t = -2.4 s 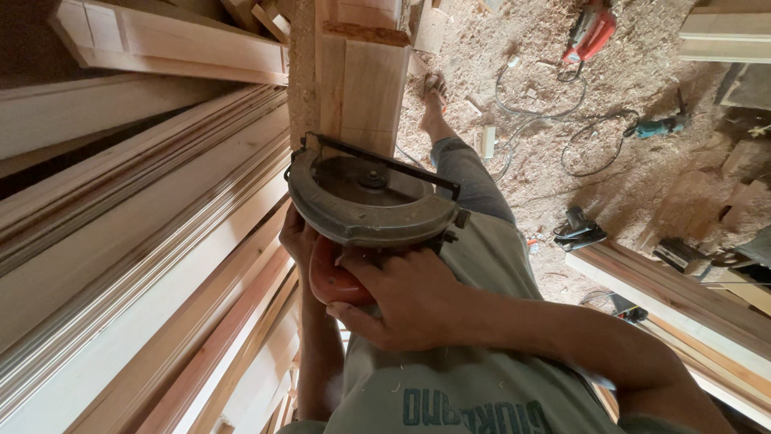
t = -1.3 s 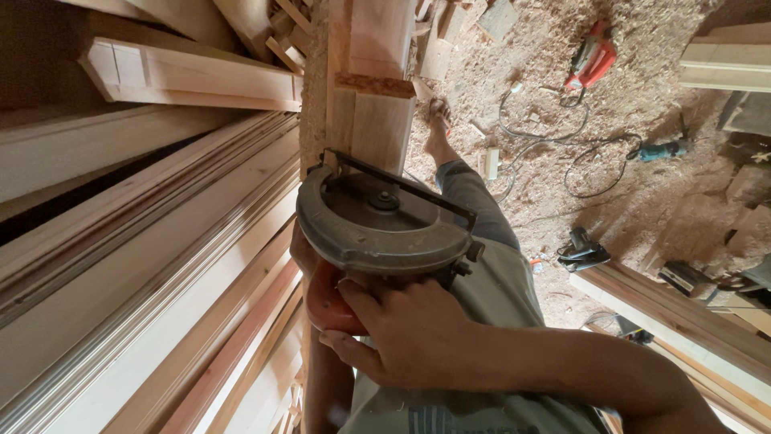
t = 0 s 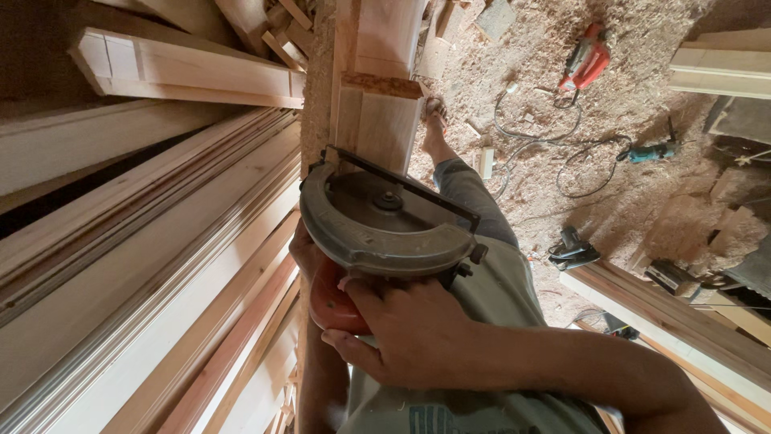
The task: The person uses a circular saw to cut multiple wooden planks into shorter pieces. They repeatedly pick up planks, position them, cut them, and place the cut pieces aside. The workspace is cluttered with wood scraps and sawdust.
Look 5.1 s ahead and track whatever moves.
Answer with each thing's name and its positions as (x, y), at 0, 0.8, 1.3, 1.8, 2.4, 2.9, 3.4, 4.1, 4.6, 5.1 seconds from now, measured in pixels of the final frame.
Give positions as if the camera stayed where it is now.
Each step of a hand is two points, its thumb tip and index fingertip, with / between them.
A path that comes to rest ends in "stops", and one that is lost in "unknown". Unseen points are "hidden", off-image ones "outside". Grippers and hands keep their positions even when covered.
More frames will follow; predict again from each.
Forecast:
red and grey circular saw: (379, 241) (370, 229) (370, 221) (367, 228) (374, 253) (481, 257) (552, 245) (556, 231) (460, 191) (423, 165)
long grooved wooden plank with cross cuts: (375, 136) (380, 126) (379, 122) (368, 126) (363, 150) (346, 261) (298, 275) (258, 339) (283, 336) (292, 344)
left hand: (341, 213)/(331, 202) (348, 239)/(339, 230) (345, 243)/(338, 235) (345, 242)/(338, 237) (325, 233)/(322, 228) (347, 306)/(303, 291) (320, 336)/(260, 310) (364, 140)/(324, 79) (260, 186)/(246, 169) (276, 183)/(257, 164)
right hand: (335, 341)/(351, 289) (317, 327)/(344, 278) (314, 322)/(344, 277) (322, 329)/(346, 290) (337, 357)/(351, 310) (471, 333)/(469, 286) (544, 296)/(551, 256) (546, 279)/(560, 232) (477, 236)/(477, 198) (451, 222)/(452, 190)

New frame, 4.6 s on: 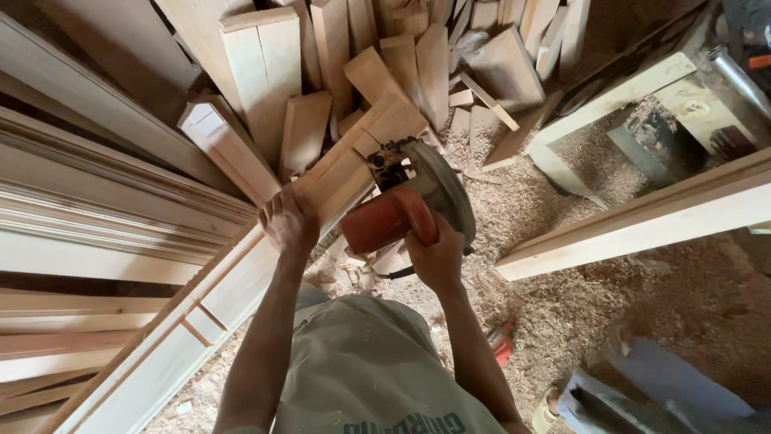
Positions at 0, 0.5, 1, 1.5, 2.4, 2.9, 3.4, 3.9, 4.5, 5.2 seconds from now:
red and grey circular saw: (412, 203) (400, 191) (395, 178) (399, 168) (395, 153) (395, 146) (392, 132) (377, 98) (414, 174) (346, 164)
long grooved wooden plank with cross cuts: (217, 311) (234, 325) (242, 335) (247, 341) (249, 341) (252, 340) (254, 339) (251, 337) (210, 299) (203, 274)
left hand: (299, 193)/(292, 187) (310, 194)/(303, 185) (317, 199)/(310, 187) (319, 197)/(311, 185) (322, 199)/(316, 189) (325, 199)/(317, 187) (327, 198)/(319, 187) (323, 199)/(315, 188) (245, 194)/(251, 196) (236, 186)/(234, 189)
right hand: (411, 230)/(417, 212) (401, 224)/(406, 211) (399, 212)/(404, 202) (399, 202)/(406, 196) (396, 188)/(403, 179) (398, 180)/(405, 169) (397, 168)/(402, 155) (386, 133)/(392, 119) (429, 211)/(433, 192) (371, 187)/(360, 171)

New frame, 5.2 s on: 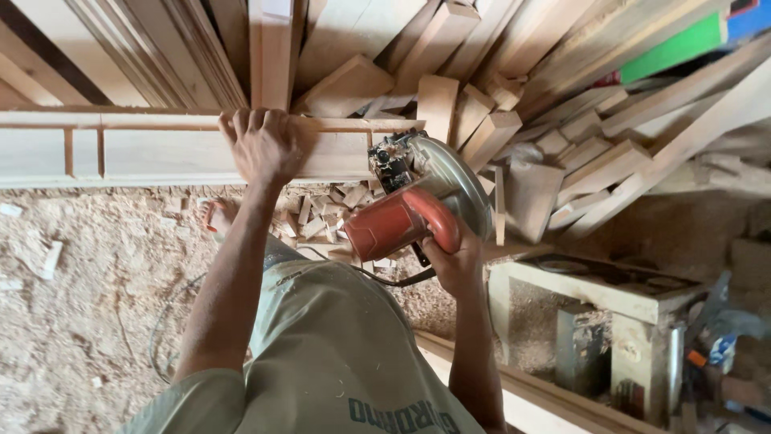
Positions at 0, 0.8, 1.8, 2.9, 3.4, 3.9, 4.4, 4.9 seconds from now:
red and grey circular saw: (424, 203) (411, 170) (409, 146) (463, 277) (446, 284) (400, 269) (402, 302) (377, 320)
long grooved wooden plank with cross cuts: (133, 149) (156, 171) (143, 176) (120, 133) (120, 133) (120, 133) (120, 133) (132, 169)
left hand: (291, 122)/(282, 120) (301, 131)/(292, 119) (310, 134)/(301, 123) (364, 164)/(364, 144) (419, 304)/(470, 289) (389, 300)/(426, 278) (308, 217)/(320, 205) (180, 193)/(206, 137)
right hand: (428, 238)/(430, 218) (422, 211)/(414, 177) (416, 185)/(414, 159) (435, 302)/(442, 269) (393, 311)/(397, 303) (352, 318)/(351, 293) (377, 299)/(386, 284) (362, 312)/(363, 305)

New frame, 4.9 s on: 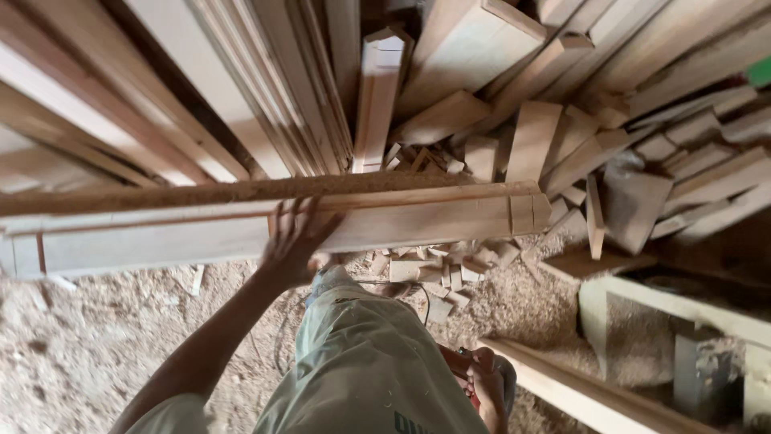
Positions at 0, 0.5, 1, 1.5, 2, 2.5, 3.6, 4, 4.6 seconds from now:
red and grey circular saw: (484, 376) (419, 386) (421, 382) (415, 384) (437, 361) (448, 347) (385, 246) (399, 320) (391, 367)
long grooved wooden plank with cross cuts: (277, 227) (271, 200) (243, 46) outside (360, 90) stops
long grooved wooden plank with pencil marks: hidden (472, 189) (472, 189) (472, 189) (472, 189) (303, 194) (268, 122) (153, 77) (221, 174)
left hand: (317, 258)/(339, 215) (270, 207)/(302, 163) (330, 87)/(357, 64) (409, 52)/(413, 43) (405, 110)/(414, 103) (294, 237)/(288, 173) (282, 211)/(279, 172) (282, 191)/(274, 174) (271, 134)/(257, 133)
right hand: (468, 365)/(469, 358) (419, 369)/(423, 366) (415, 364)/(424, 356) (416, 364)/(429, 360) (430, 341)/(454, 329) (435, 343)/(448, 335) (354, 290)/(384, 256) (385, 337)/(402, 321) (367, 370)/(400, 346)

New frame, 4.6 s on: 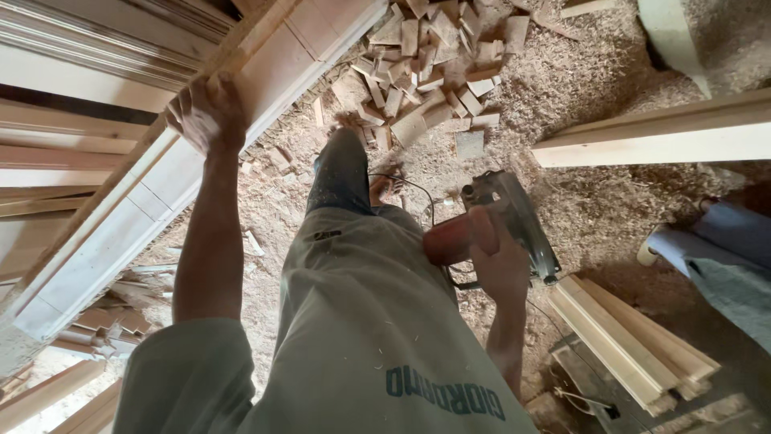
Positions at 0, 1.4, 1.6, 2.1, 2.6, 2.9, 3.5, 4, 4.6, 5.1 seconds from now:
red and grey circular saw: (494, 233) (477, 233) (466, 238) (458, 241) (463, 248) (463, 259) (463, 248) (467, 234) (468, 209) (374, 120)
long grooved wooden plank with pencil marks: (187, 163) (163, 149) (170, 153) (169, 153) (166, 145) (158, 158) (169, 143) (173, 145) (176, 188) (238, 183)
left hand: (221, 76)/(209, 86) (229, 61)/(211, 66) (230, 59)/(214, 69) (230, 56)/(213, 65) (224, 47)/(209, 58) (225, 68)/(207, 74) (230, 42)/(216, 53) (232, 48)/(219, 54) (235, 94)/(215, 90) (273, 137)/(263, 121)
right hand: (473, 248)/(493, 209) (453, 255)/(468, 218) (445, 256)/(455, 216) (436, 257)/(448, 218) (439, 265)/(453, 228) (442, 268)/(458, 235) (441, 261)/(461, 229) (447, 251)/(465, 217) (453, 229)/(469, 193) (333, 181)/(349, 118)

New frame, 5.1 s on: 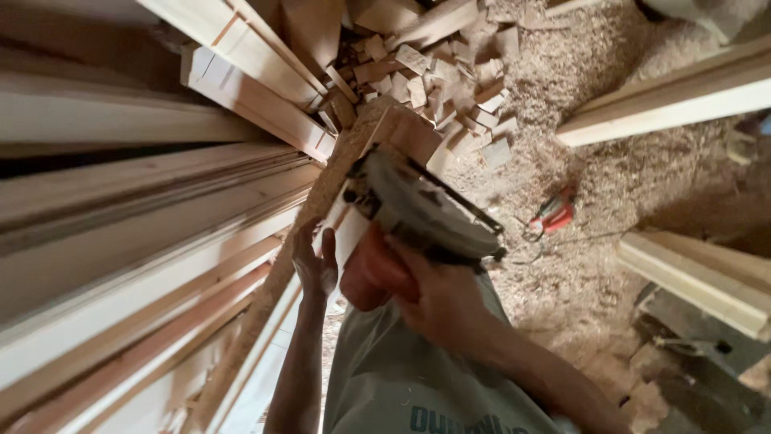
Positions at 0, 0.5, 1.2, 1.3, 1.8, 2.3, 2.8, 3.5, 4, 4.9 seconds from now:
red and grey circular saw: (412, 227) (400, 239) (402, 228) (404, 229) (403, 227) (403, 227) (403, 223) (398, 218) (414, 227) (411, 222)
long grooved wooden plank with pencil marks: (313, 271) (401, 174) (407, 160) (407, 161) (406, 162) (409, 164) (409, 160) (402, 152) stops
left hand: (330, 232)/(318, 220) (345, 235)/(337, 222) (355, 225)/(348, 215) (351, 222)/(348, 219) (347, 220)/(344, 225) (349, 216)/(346, 205) (349, 212)/(341, 197) (345, 209)/(343, 197) (353, 216)/(345, 212) (361, 216)/(355, 213)
right hand: (393, 289)/(391, 236) (349, 311)/(364, 272) (346, 293)/(367, 261) (347, 292)/(367, 262) (349, 288)/(367, 261) (348, 286)/(365, 259) (351, 282)/(368, 259) (351, 279)/(363, 257) (359, 288)/(377, 262) (355, 283)/(373, 258)

